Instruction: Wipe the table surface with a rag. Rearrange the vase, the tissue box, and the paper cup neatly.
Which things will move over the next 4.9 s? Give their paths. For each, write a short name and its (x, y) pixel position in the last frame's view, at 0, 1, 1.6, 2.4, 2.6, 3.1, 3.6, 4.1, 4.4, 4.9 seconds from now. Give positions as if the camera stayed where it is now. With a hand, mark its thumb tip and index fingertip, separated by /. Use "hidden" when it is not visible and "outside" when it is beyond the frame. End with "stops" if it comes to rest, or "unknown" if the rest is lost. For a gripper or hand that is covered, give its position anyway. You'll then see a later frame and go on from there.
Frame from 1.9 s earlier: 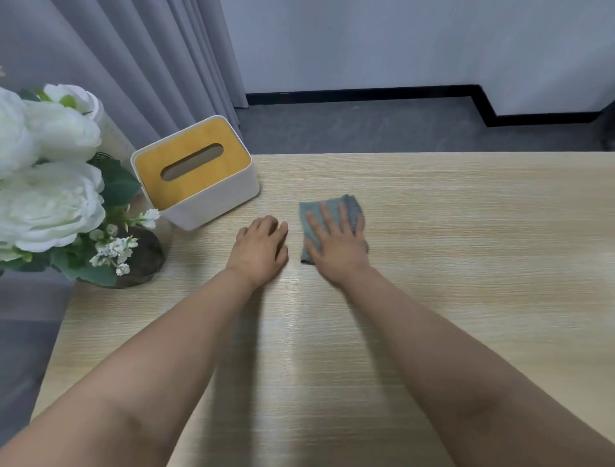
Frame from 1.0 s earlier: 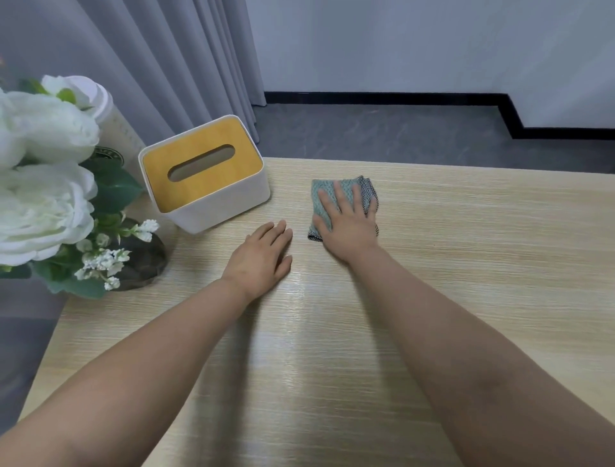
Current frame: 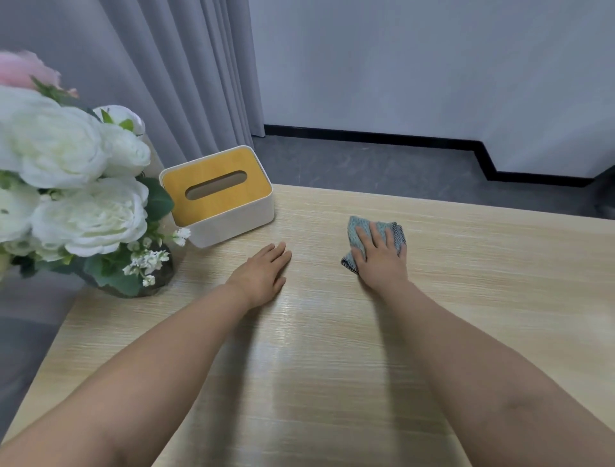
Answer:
gray-green rag: (375, 242) (381, 297) stops
glass vase with flowers: (130, 265) (130, 265) (130, 247) (572, 258) outside outside outside outside outside outside
left hand: (285, 273)/(289, 245) (120, 318)/(100, 305) (142, 291)/(100, 240) outside/(549, 193) unknown
right hand: (355, 246)/(360, 226) (125, 306)/(162, 251) (85, 268)/(125, 222) unknown

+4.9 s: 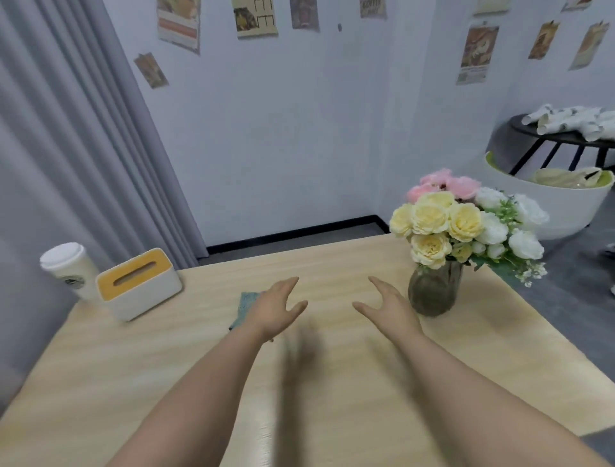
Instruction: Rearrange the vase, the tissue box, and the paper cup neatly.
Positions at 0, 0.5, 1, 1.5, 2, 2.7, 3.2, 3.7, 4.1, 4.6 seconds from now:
white tissue box with yellow lid: (138, 284) (138, 284) (138, 284) (144, 284) (152, 283) (275, 256) (340, 260) stops
left hand: (306, 297)/(296, 272) (141, 289)/(134, 266) (101, 300)/(90, 279) (111, 301)/(108, 280) (122, 299)/(121, 278) (256, 270)/(252, 249) (323, 274)/(323, 254) (327, 277)/(322, 255) (278, 273)/(276, 251) (162, 294)/(154, 272)
right hand: (354, 300)/(371, 275) (210, 285)/(230, 256) (163, 278)/(173, 255) (149, 271)/(161, 255) (157, 275)/(175, 260) (287, 253)/(301, 240) (355, 261)/(368, 250) (359, 262)/(372, 251) (310, 253)/(323, 241) (190, 263)/(204, 246)

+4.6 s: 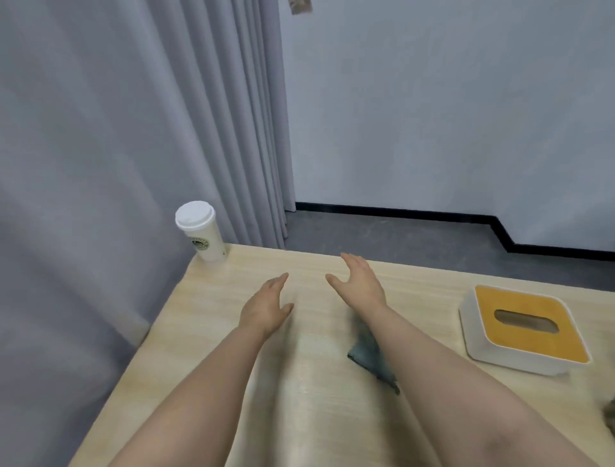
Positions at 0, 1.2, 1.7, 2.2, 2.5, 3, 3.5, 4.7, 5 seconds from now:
gray-green rag: (371, 355) (371, 355) (371, 355) (371, 355) (371, 355) (371, 355) (371, 355) (384, 338) (376, 334)
white lidded paper cup: (201, 231) (222, 239) (331, 262) (497, 346) (562, 389) (573, 414) (572, 418) (523, 419) (523, 419)
left hand: (291, 298)/(284, 267) (208, 256)/(206, 232) (317, 282)/(314, 254) (480, 358)/(475, 331) (546, 398)/(539, 367) (569, 428)/(550, 389) (555, 437)/(529, 394) (248, 355)/(250, 332) (240, 331)/(242, 311)
right hand: (329, 273)/(343, 251) (207, 245)/(230, 230) (319, 277)/(344, 257) (490, 367)/(518, 344) (558, 411)/(589, 391) (558, 429)/(588, 414) (552, 448)/(597, 431) (345, 342)/(372, 323) (348, 327)/(369, 316)

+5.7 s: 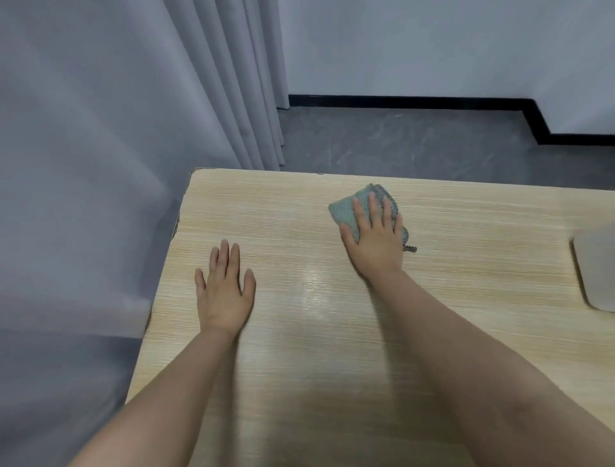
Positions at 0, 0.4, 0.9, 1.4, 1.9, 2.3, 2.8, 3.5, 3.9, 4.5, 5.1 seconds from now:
gray-green rag: (368, 216) (260, 217) (362, 196) (314, 206) (260, 197) (239, 190) (210, 212) (325, 244) (209, 257) (233, 267) (328, 292)
left hand: (246, 268)/(232, 242) (242, 276)/(230, 245) (242, 277)/(231, 246) (241, 278)/(233, 248) (221, 298)/(220, 266) (222, 298)/(221, 268) (221, 298)/(221, 269) (208, 334)/(208, 298) (192, 367)/(197, 328) (190, 375)/(196, 336) (185, 396)/(190, 350)
right hand: (345, 223)/(358, 196) (240, 231)/(239, 205) (339, 194)/(354, 175) (293, 211)/(299, 188) (234, 201)/(243, 177) (216, 193)/(220, 172) (189, 224)/(188, 203) (296, 248)/(311, 225) (183, 271)/(185, 245) (207, 280)/(212, 253) (299, 302)/(313, 277)

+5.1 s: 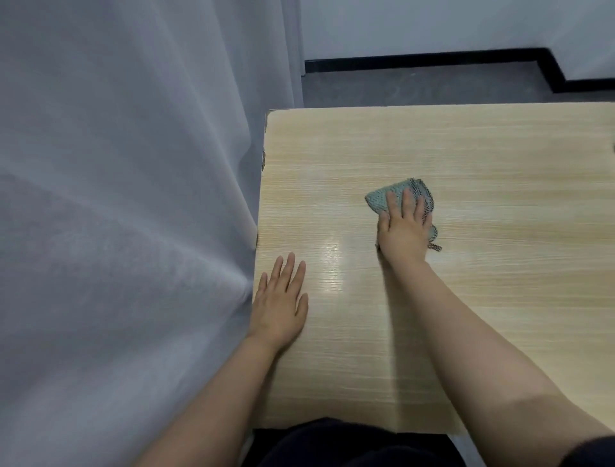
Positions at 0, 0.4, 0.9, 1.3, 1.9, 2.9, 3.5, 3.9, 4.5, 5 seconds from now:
gray-green rag: (403, 208) (286, 223) (427, 226) (278, 238) (398, 252) (411, 291) (356, 314) (377, 328) (362, 360) (301, 403)
left hand: (306, 288)/(300, 255) (306, 299)/(301, 268) (305, 300)/(300, 265) (305, 328)/(298, 294) (306, 342)/(298, 301) (308, 392)/(300, 357) (297, 444)/(291, 405) (292, 453)/(291, 413) (272, 464)/(277, 421) (266, 462)/(264, 417)
right hand: (385, 212)/(393, 192) (270, 236)/(262, 218) (408, 228)/(416, 208) (263, 254)/(255, 236) (381, 260)/(383, 236) (398, 302)/(393, 274) (346, 331)/(337, 303) (360, 342)/(360, 309) (353, 384)/(344, 348) (285, 445)/(275, 400)

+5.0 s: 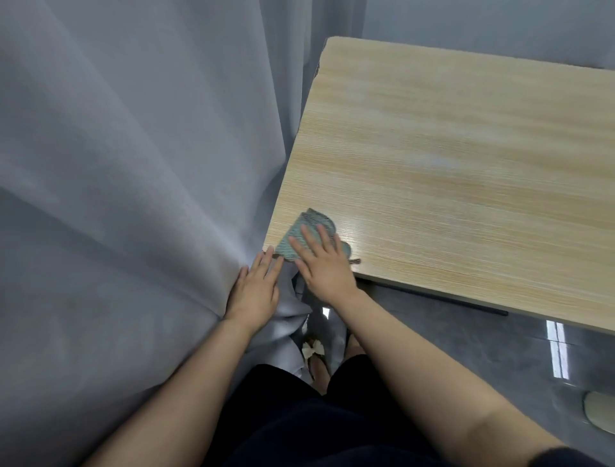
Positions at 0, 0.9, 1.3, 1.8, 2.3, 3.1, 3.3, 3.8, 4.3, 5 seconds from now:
gray-green rag: (312, 239) (289, 237) (348, 253) (331, 240) (418, 261) (443, 278) (462, 278) outside outside outside
left hand: (274, 280)/(279, 249) (265, 293)/(254, 280) (274, 282)/(272, 251) (292, 278)/(291, 248) (350, 278)/(353, 251) (426, 276)/(428, 272) (458, 266)/(468, 258) outside outside unknown
right hand: (295, 259)/(291, 239) (285, 264)/(279, 257) (334, 275)/(329, 255) (314, 258)/(308, 233) (403, 276)/(397, 246) (455, 265)/(469, 248) (476, 260)/(477, 259) outside outside unknown

